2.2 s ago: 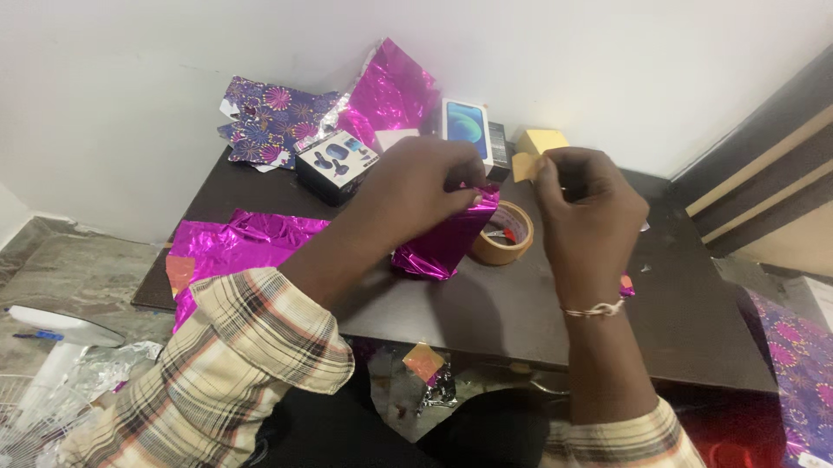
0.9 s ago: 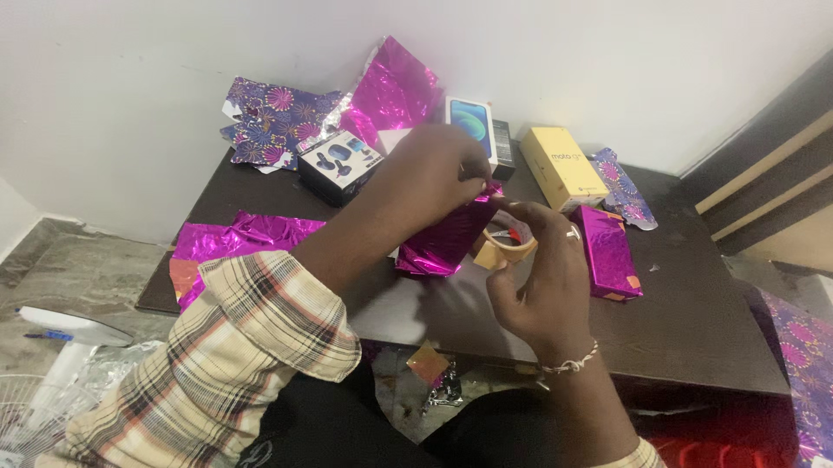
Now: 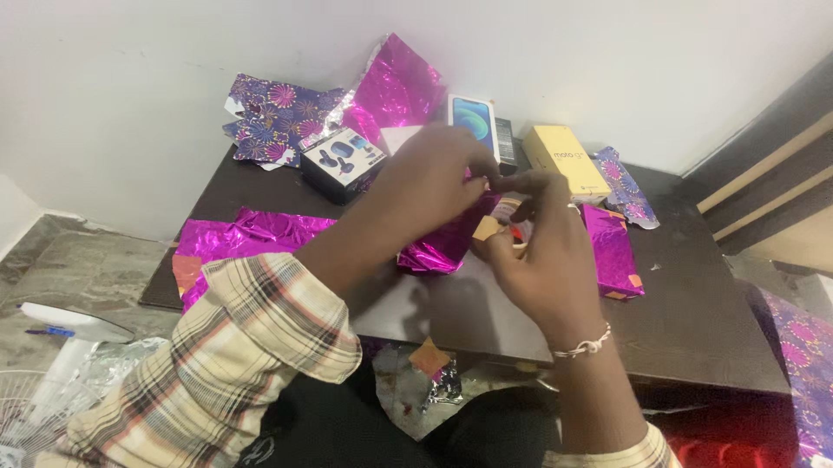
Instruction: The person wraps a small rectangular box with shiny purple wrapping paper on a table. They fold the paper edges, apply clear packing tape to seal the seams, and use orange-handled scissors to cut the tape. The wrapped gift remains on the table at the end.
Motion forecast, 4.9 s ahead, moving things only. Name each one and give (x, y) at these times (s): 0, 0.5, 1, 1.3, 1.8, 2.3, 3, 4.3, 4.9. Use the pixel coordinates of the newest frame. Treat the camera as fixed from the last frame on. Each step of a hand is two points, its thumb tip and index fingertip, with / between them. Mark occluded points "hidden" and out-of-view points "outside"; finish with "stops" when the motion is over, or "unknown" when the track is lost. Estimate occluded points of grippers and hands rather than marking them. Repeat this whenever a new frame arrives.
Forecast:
small piece of brown tape: (487, 230) (485, 243) (487, 234) (484, 228) (486, 224) (483, 221) (478, 224) (476, 227) (511, 203)
left hand: (485, 184)/(489, 172) (481, 191)/(488, 182) (443, 178)/(438, 150) (440, 179)/(436, 162) (437, 191)/(434, 181) (432, 175)/(420, 166) (440, 170)/(439, 161) (443, 178)/(449, 165) (444, 190)/(451, 185)
right hand: (500, 232)/(519, 185) (497, 245)/(521, 182) (496, 235)/(526, 174) (493, 228)/(535, 165) (497, 224)/(539, 160) (494, 223)/(535, 159) (481, 223)/(503, 167) (477, 227)/(486, 175) (525, 203)/(554, 143)

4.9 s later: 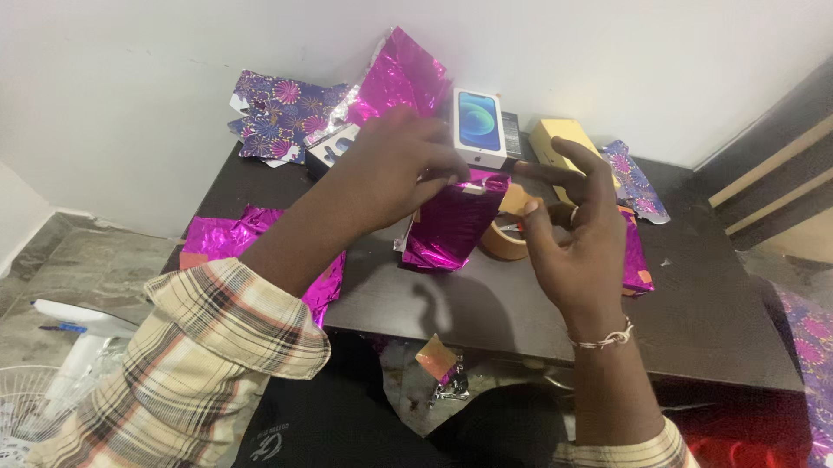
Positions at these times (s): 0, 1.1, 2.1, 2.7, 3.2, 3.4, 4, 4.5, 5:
small piece of brown tape: (515, 200) (462, 238) (471, 232) (525, 172) (503, 148) (486, 160) (499, 168) (491, 178) (495, 183)
left hand: (449, 188)/(456, 183) (448, 185)/(488, 170) (439, 186)/(491, 183) (442, 184)/(490, 182) (445, 184)/(494, 185) (446, 185)/(495, 186) (448, 184)/(493, 180) stops
right hand: (529, 200)/(558, 141) (470, 234)/(521, 169) (483, 227)/(550, 157) (540, 180)/(545, 167) (512, 153)/(518, 140) (503, 163)/(506, 149) (501, 193)/(514, 169) (488, 206)/(502, 175) (507, 213)/(525, 185)

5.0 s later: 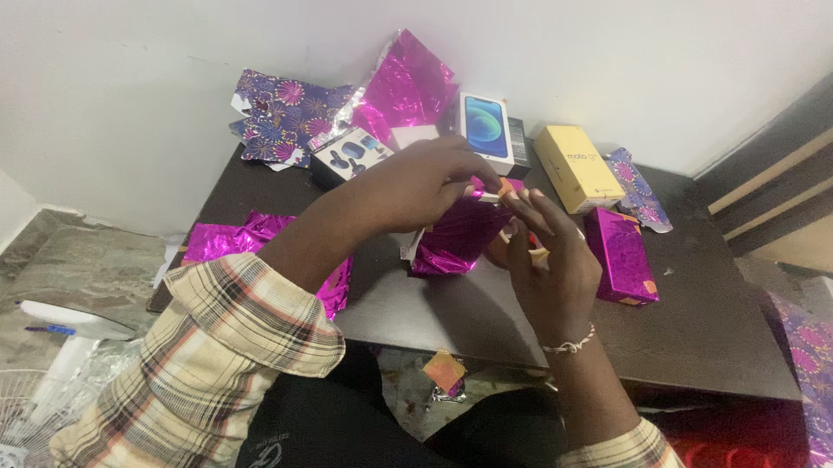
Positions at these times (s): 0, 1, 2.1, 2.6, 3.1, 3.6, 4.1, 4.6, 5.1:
roll of brown packing tape: (515, 242) (515, 242) (515, 242) (515, 242) (515, 242) (528, 236) (532, 243) (528, 244) (563, 233)
left hand: (470, 186)/(495, 185) (462, 182)/(490, 182) (463, 185)/(491, 187) (462, 184)/(490, 187) (464, 184)/(490, 182) (464, 187)/(489, 185) (459, 174)/(473, 156) (459, 206)/(474, 184) (533, 268)/(548, 235)
right hand: (515, 219)/(536, 192) (500, 226)/(521, 188) (508, 245)/(505, 225) (542, 229)/(569, 202) (541, 219)/(562, 205) (548, 235)/(557, 225) (555, 234)/(566, 225) (545, 232)/(561, 220) (539, 250)/(552, 232)

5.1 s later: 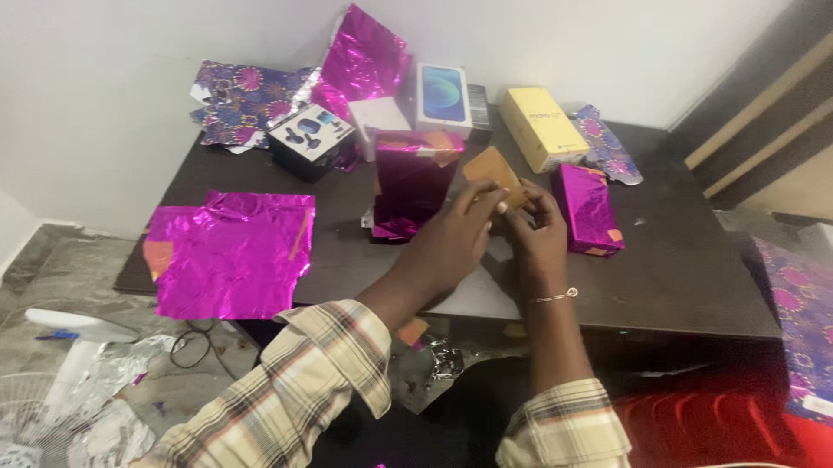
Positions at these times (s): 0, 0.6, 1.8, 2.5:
roll of brown packing tape: (493, 178) (510, 192) (504, 192) (496, 188)
left hand: (493, 227)/(503, 193) (498, 216)/(496, 189) (498, 209)/(499, 172) (498, 209)/(490, 203)
right hand: (504, 212)/(518, 194) (529, 203)/(516, 199) (510, 207)/(518, 198) (506, 208)/(515, 198)

